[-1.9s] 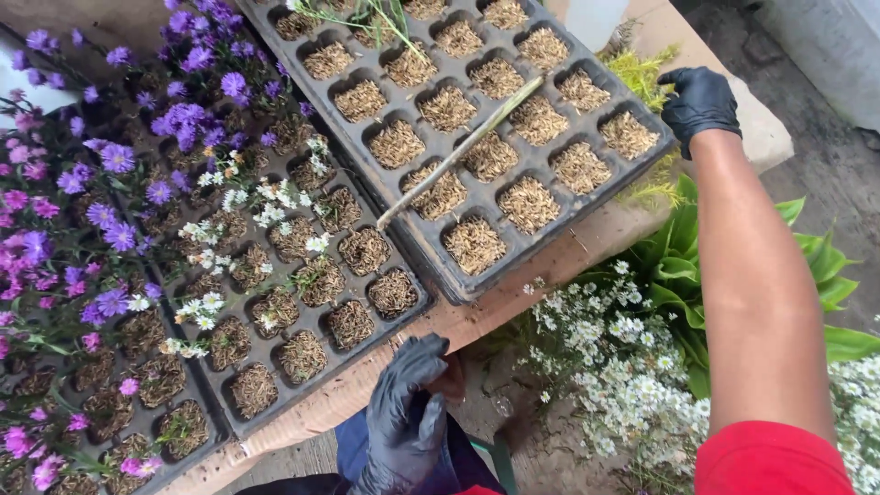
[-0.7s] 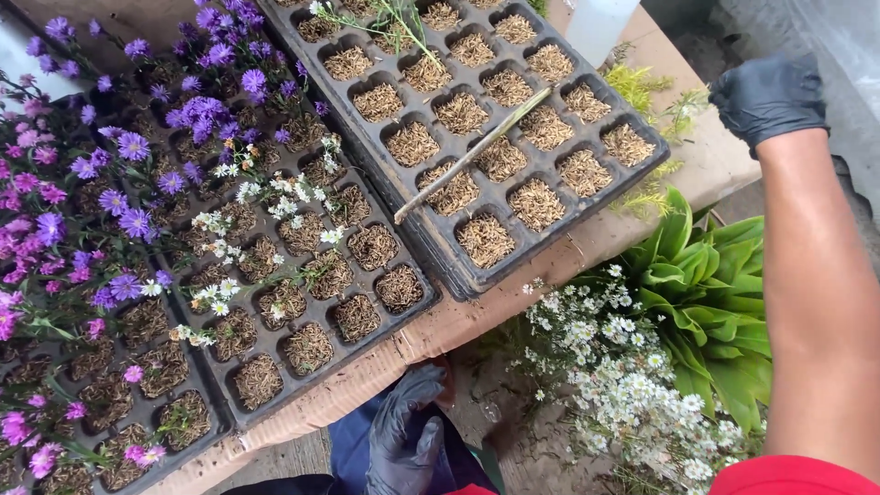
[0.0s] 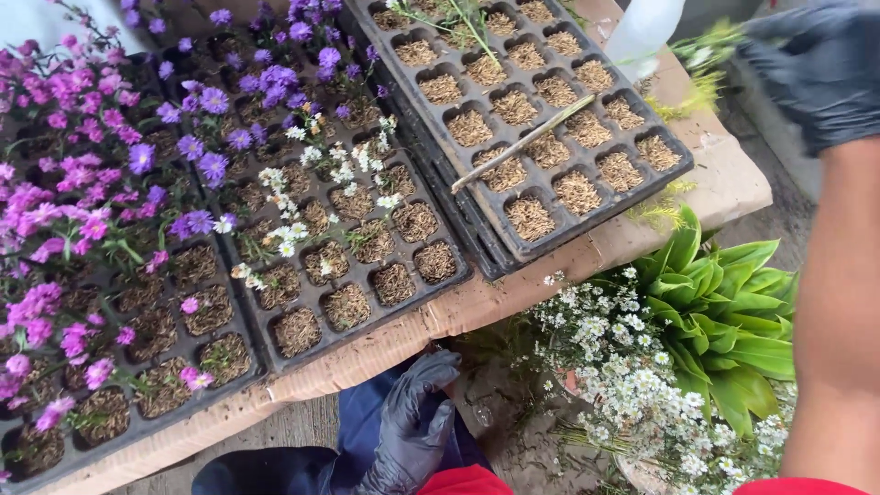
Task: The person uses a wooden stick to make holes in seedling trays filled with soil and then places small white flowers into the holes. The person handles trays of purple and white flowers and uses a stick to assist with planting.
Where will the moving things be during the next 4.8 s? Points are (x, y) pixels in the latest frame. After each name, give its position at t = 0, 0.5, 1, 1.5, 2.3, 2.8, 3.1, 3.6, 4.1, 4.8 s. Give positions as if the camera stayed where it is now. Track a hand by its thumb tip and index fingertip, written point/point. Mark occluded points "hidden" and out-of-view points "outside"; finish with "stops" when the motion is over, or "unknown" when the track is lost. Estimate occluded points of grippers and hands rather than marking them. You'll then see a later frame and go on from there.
white flower sprig: (694, 55) (559, 119) (525, 118) (566, 47) (394, 210) (390, 204) (402, 198) stops
yellow-green feathery sprig: (687, 99) (560, 102) (514, 109) (589, 148) stops
left hand: (446, 397)/(455, 374) (418, 418)/(428, 397) (401, 430)/(412, 403) (389, 440)/(402, 413) (367, 460)/(375, 432) (364, 460)/(369, 435) (362, 458)/(367, 433) (363, 457)/(368, 434) (366, 458)/(369, 433) (365, 465)/(372, 439)
right hand: (733, 36)/(742, 30) (579, 109)/(575, 88) (549, 102)/(552, 98) (592, 0)/outside (429, 185)/(426, 181) (414, 196)/(416, 201) (421, 197)/(424, 208) (425, 201)/(432, 215) (419, 207)/(428, 222) (418, 212)/(427, 199)

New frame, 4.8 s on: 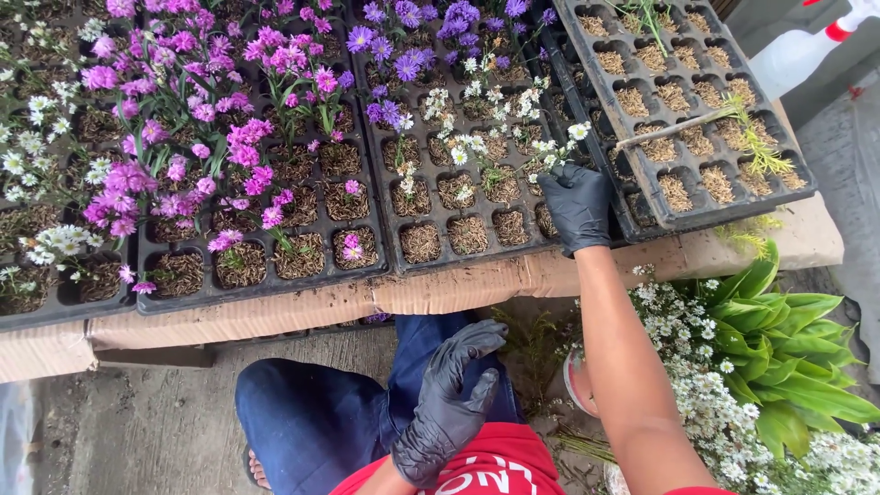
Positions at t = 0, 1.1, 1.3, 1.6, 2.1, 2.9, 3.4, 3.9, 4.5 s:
wooden stick: (671, 129) (671, 129) (671, 129) (671, 129) (671, 129) (705, 103) (797, 57) (610, 192) (459, 195)
left hand: (489, 365)/(501, 344) (497, 367)/(508, 346) (494, 365)/(506, 344) (496, 367)/(507, 344) (503, 364)/(516, 346) (511, 369)/(521, 348) (508, 372)/(518, 348) (498, 372)/(512, 347) (490, 374)/(499, 348)
right hand: (537, 175)/(547, 167) (555, 203)/(545, 182) (551, 209)/(538, 181) (564, 215)/(561, 191) (683, 157)/(676, 177) (734, 86)/(728, 82) (779, 57)/(779, 49) (556, 205)/(545, 205) (436, 226)/(425, 215)

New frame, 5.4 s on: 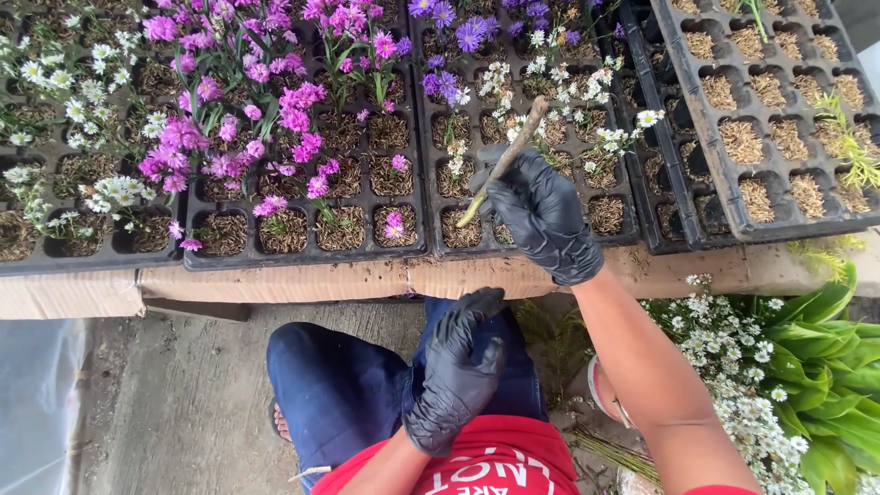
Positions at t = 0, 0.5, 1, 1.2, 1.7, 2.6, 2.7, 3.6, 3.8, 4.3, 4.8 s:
wooden stick: (503, 161) (504, 162) (491, 162) (489, 165) (476, 170) (467, 169) (465, 167) (462, 168) (461, 179) (474, 170) (485, 168)
left hand: (489, 338)/(499, 300) (480, 276)/(464, 237) (503, 276)/(447, 227) (499, 293)/(458, 229) (502, 277)/(450, 222) (508, 293)/(442, 223) (507, 295)/(445, 223) (493, 299)/(458, 228) (491, 284)/(460, 223) (479, 250)/(471, 218) (481, 256)/(469, 218)
right hand: (490, 183)/(479, 157) (488, 171)/(488, 171) (476, 174)/(479, 170) (462, 178)/(471, 178) (456, 177)/(466, 178) (449, 181)/(460, 182) (450, 179)/(454, 183) (456, 193)/(449, 180) (446, 193)/(455, 197) (447, 194)/(459, 194) (462, 185)/(461, 179)

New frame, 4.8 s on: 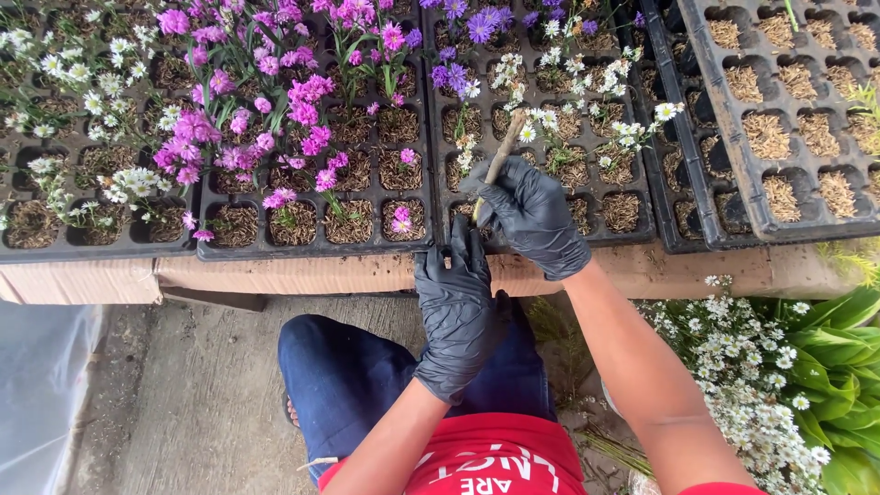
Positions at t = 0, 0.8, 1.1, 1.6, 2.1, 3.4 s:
wooden stick: (498, 164) (491, 178) (496, 172) (490, 180) (620, 207) (777, 102)
left hand: (492, 253)/(480, 215) (496, 263)/(479, 218) (498, 266)/(479, 218) (499, 275)/(480, 222) (504, 286)/(486, 226) (500, 296)/(478, 228)
right hand: (474, 181)/(473, 175) (459, 191)/(471, 195) (460, 192)/(466, 192) (465, 194)/(472, 197) (547, 200)/(560, 191) outside

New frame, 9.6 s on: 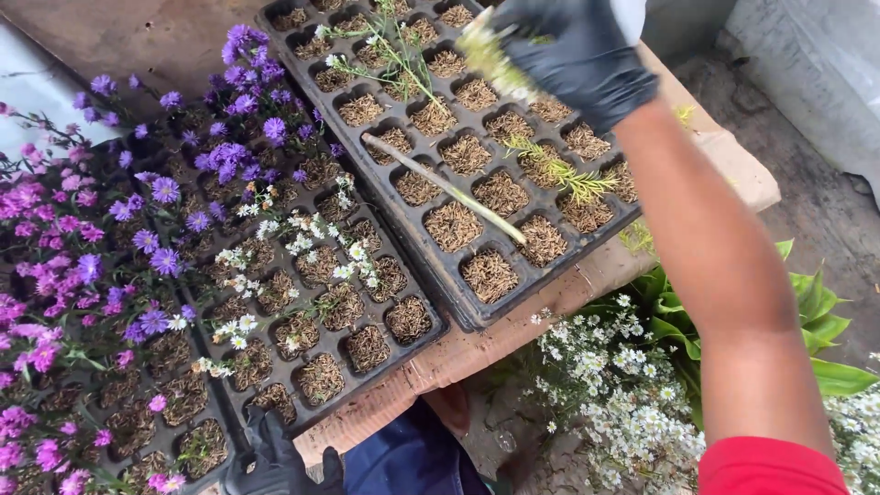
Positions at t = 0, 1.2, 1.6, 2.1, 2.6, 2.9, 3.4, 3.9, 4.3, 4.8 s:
bunch of white and yellow flower cuttings: (492, 58) (448, 142) stops
white flower sprig: hidden (506, 67) outside (401, 214) (268, 392) (268, 408) (262, 416) (252, 428) stops
left hand: (330, 452)/(267, 409) (334, 445)/(271, 407) (336, 446)/(270, 408) (345, 455)/(278, 414) (360, 484)/(290, 452) (358, 488)/(286, 455) (363, 494)/(288, 461) (361, 492)/(299, 461) outside/(302, 461) outside/(317, 455)
right hand: (500, 35)/(493, 24) (578, 34)/(575, 38) outside (446, 220)/(448, 240) (304, 374)/(320, 382) (299, 392)/(288, 371) (301, 390)/(310, 383) (294, 394)/(284, 384) (313, 388)/(288, 373) (522, 62)/(520, 53)

